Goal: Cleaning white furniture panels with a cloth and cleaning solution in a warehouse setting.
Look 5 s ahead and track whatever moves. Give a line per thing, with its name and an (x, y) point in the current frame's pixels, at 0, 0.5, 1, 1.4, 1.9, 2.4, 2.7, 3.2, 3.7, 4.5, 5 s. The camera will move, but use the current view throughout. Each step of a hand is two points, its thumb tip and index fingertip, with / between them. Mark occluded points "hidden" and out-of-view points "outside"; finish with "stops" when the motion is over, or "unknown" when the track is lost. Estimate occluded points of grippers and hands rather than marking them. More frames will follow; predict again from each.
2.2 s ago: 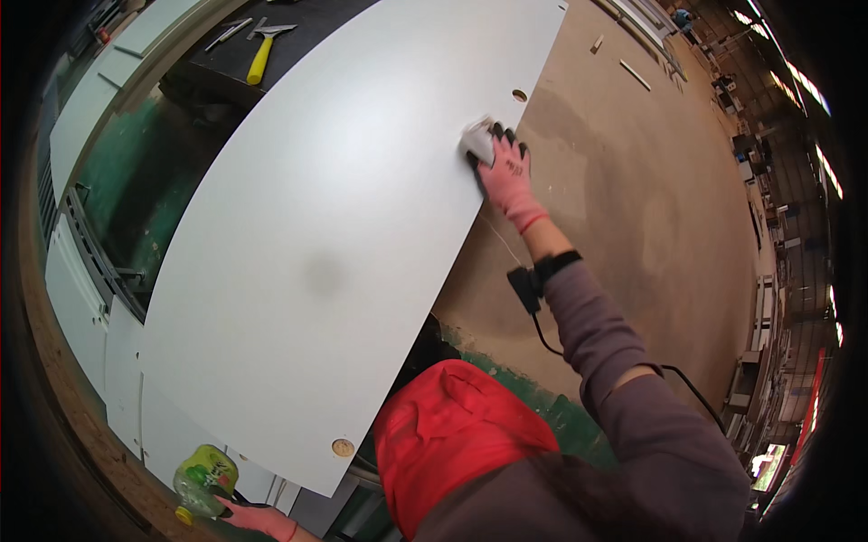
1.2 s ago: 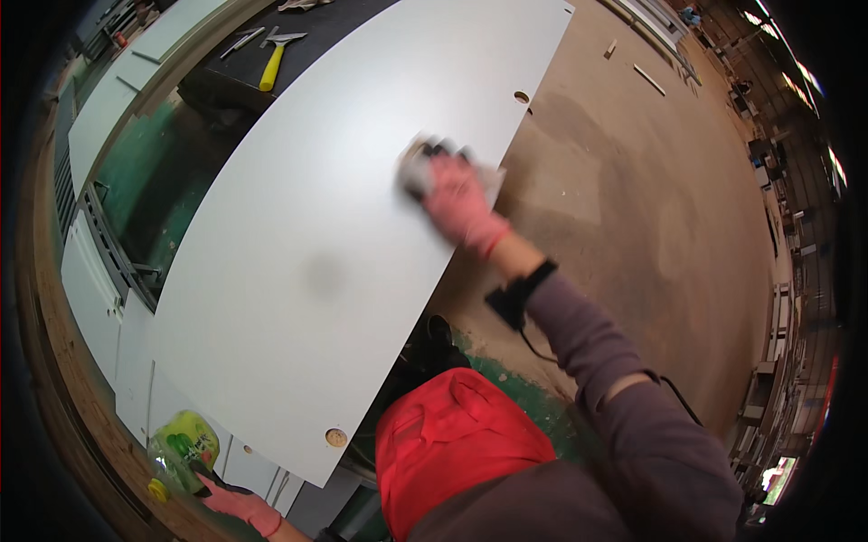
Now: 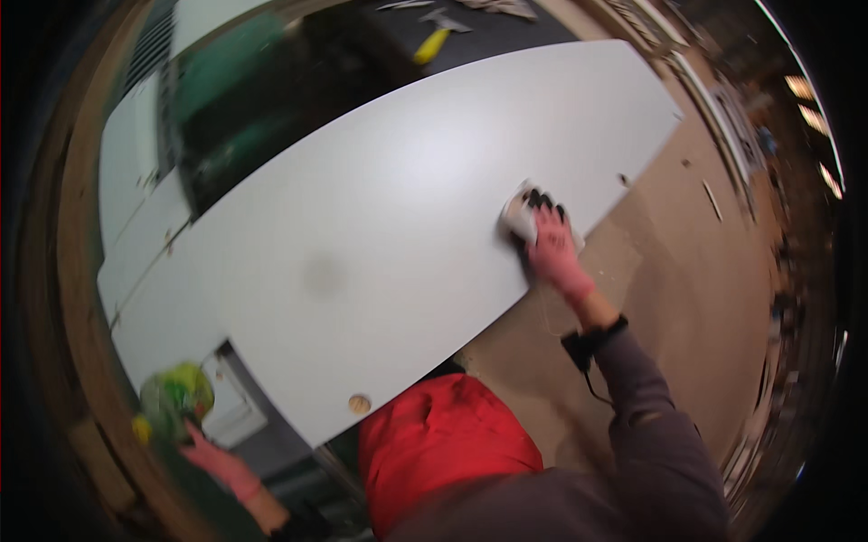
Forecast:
white wiping cloth: (529, 220) (336, 452) (423, 389) (459, 321) (608, 148) (639, 131) (547, 172) (653, 138) (651, 122) (613, 68) (654, 97)
green bottle with yellow cap: (176, 400) (197, 428) (184, 393) (266, 231) (503, 204) (498, 190) (549, 102) (541, 82) (608, 82) (632, 76) (579, 80)
left hand: (182, 420)/(167, 414) (208, 446)/(195, 448) (209, 422)/(188, 413) (273, 282)/(244, 257) (514, 224)/(476, 201) (516, 207)/(470, 189) (563, 113)/(531, 96) (552, 89)/(522, 73) (619, 90)/(598, 70) (642, 83)/(626, 66) (592, 91)/(573, 69)
right hand: (526, 247)/(534, 213) (353, 485)/(324, 471) (439, 389)/(442, 409) (436, 354)/(435, 309) (599, 154)/(614, 139) (622, 133)/(629, 125) (543, 179)/(530, 157) (644, 142)/(650, 137) (647, 130)/(650, 114) (610, 69)/(610, 61) (646, 99)/(650, 95)

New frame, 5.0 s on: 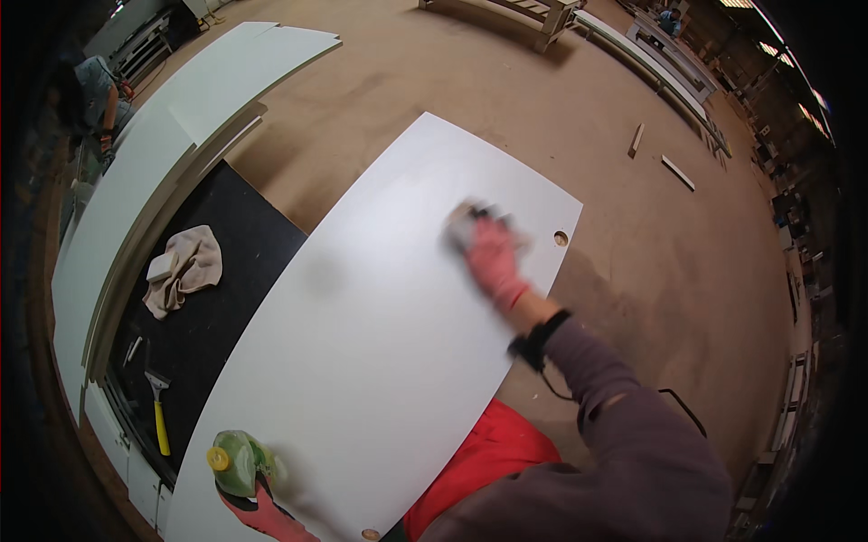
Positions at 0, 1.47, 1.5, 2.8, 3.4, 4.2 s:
white wiping cloth: (475, 230) (381, 280) (379, 317) (342, 272) (617, 208) (410, 315)
green bottle with yellow cap: (240, 462) (281, 437) (279, 436) (289, 397) (284, 338) (297, 305)
left hand: (252, 480)/(217, 477) (298, 452)/(257, 450) (297, 454)/(256, 452) (304, 418)/(255, 408) (293, 353)/(249, 345) (302, 329)/(260, 310)
right hand: (455, 253)/(468, 229) (391, 265)/(381, 243) (394, 316)/(372, 291) (345, 290)/(340, 259) (608, 203)/(599, 210) (395, 356)/(378, 320)

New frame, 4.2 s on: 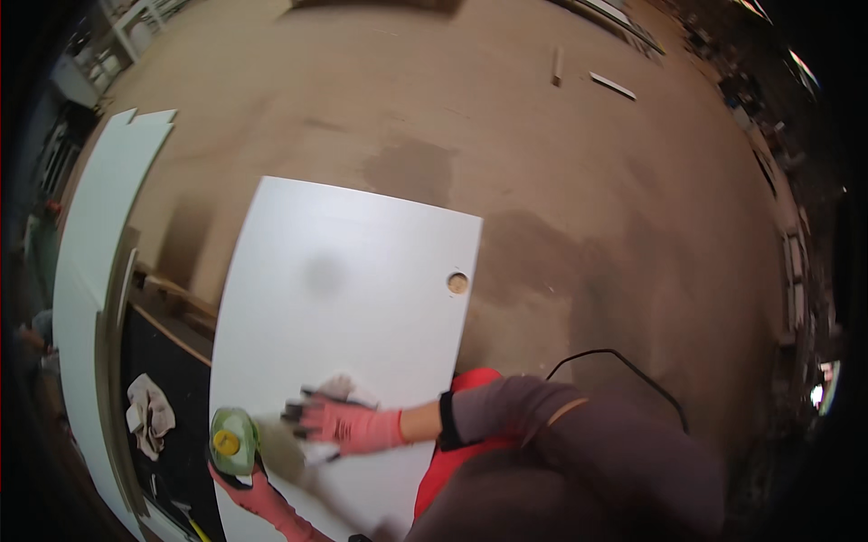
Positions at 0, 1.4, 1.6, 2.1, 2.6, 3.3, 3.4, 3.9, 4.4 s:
long white furniture panel: (332, 386) (332, 386) (332, 386) (332, 386) (332, 386) (332, 386) (332, 386) (328, 519) outside
white wiping cloth: (330, 413) (365, 202) (273, 270) (240, 504) outside (506, 419) (472, 460) (458, 502) outside
green bottle with yellow cap: (233, 442) (164, 466) stops
left hand: (246, 459)/(210, 456) (215, 523)/(211, 538) outside outside outside outside outside outside unknown
right hand: (329, 456)/(301, 431) (378, 229)/(357, 199) (290, 290)/(264, 266) (261, 520)/(236, 507) outside (514, 407)/(498, 402) (474, 449)/(461, 446) (451, 499)/(445, 497) outside

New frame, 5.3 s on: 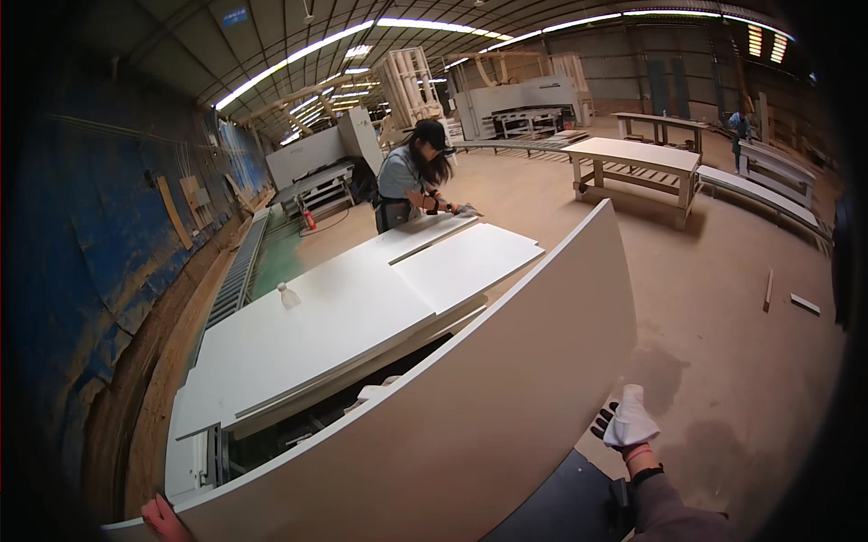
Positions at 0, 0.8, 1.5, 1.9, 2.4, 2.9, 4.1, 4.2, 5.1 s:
long white furniture panel: (454, 440) (480, 533) (522, 527) (525, 532) (541, 533) stops
white wiping cloth: (631, 420) (708, 446) (715, 447) (722, 439) (723, 425) (677, 439) (617, 415) (611, 419) (482, 475)
left hand: (159, 494)/(161, 502) (280, 490)/(278, 508) (328, 512)/(325, 526) (322, 517)/(317, 524) (463, 541)/(459, 522) (507, 514)/(497, 497) unknown
right hand: (635, 396)/(625, 401) (691, 461)/(705, 429) (705, 437)/(709, 430) (709, 438)/(717, 428) (720, 446)/(721, 437) (675, 448)/(687, 424) (609, 430)/(623, 407) (604, 433)/(617, 410) (488, 495)/(481, 471)

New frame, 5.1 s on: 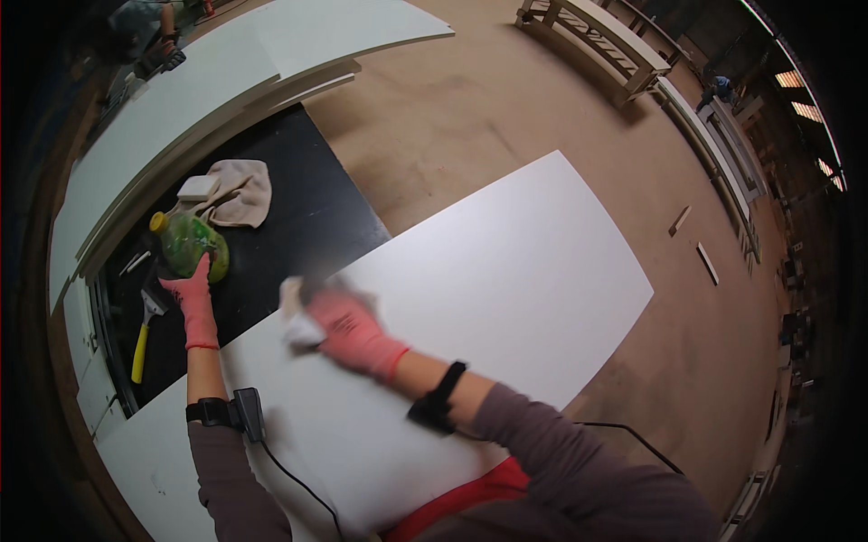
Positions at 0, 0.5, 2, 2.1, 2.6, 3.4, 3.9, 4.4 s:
white wiping cloth: (309, 312) (558, 162) (547, 162) (530, 182) (545, 183) (514, 174) (283, 353) (537, 147)
green bottle with yellow cap: (191, 247) (214, 226) (524, 176) (519, 175) (526, 166) (489, 193) (336, 254) (334, 249)
left hand: (201, 254)/(160, 268) (196, 246)/(176, 240) (474, 206)/(478, 166) (469, 206)/(474, 165) (501, 184)/(510, 161) (441, 221)/(447, 189) (287, 326)/(241, 296) (293, 298)/(255, 284)
right hand: (317, 341)/(309, 306) (549, 170)/(563, 159) (542, 181)/(548, 160) (531, 194)/(535, 170) (545, 199)/(548, 177) (511, 194)/(515, 173) (280, 372)/(262, 334) (526, 157)/(538, 144)

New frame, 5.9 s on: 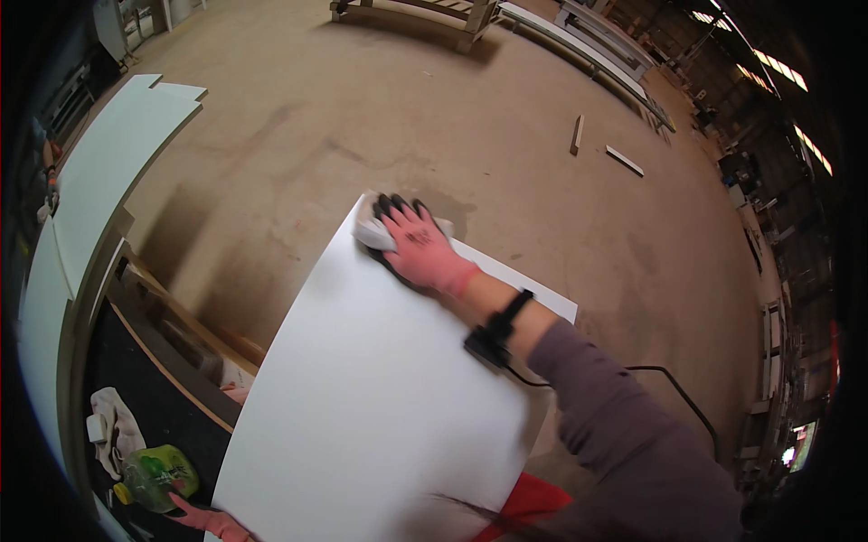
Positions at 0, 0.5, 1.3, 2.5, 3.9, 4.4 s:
white wiping cloth: (384, 228) (301, 250) (539, 303) (530, 367) (306, 334) (240, 417)
green bottle with yellow cap: (157, 478) hidden hidden hidden outside outside
right hand: (384, 257)/(386, 220) (299, 274)/(303, 233) (527, 349)/(545, 315) (532, 393)/(540, 351) (310, 368)/(303, 325) (256, 426)/(249, 399)

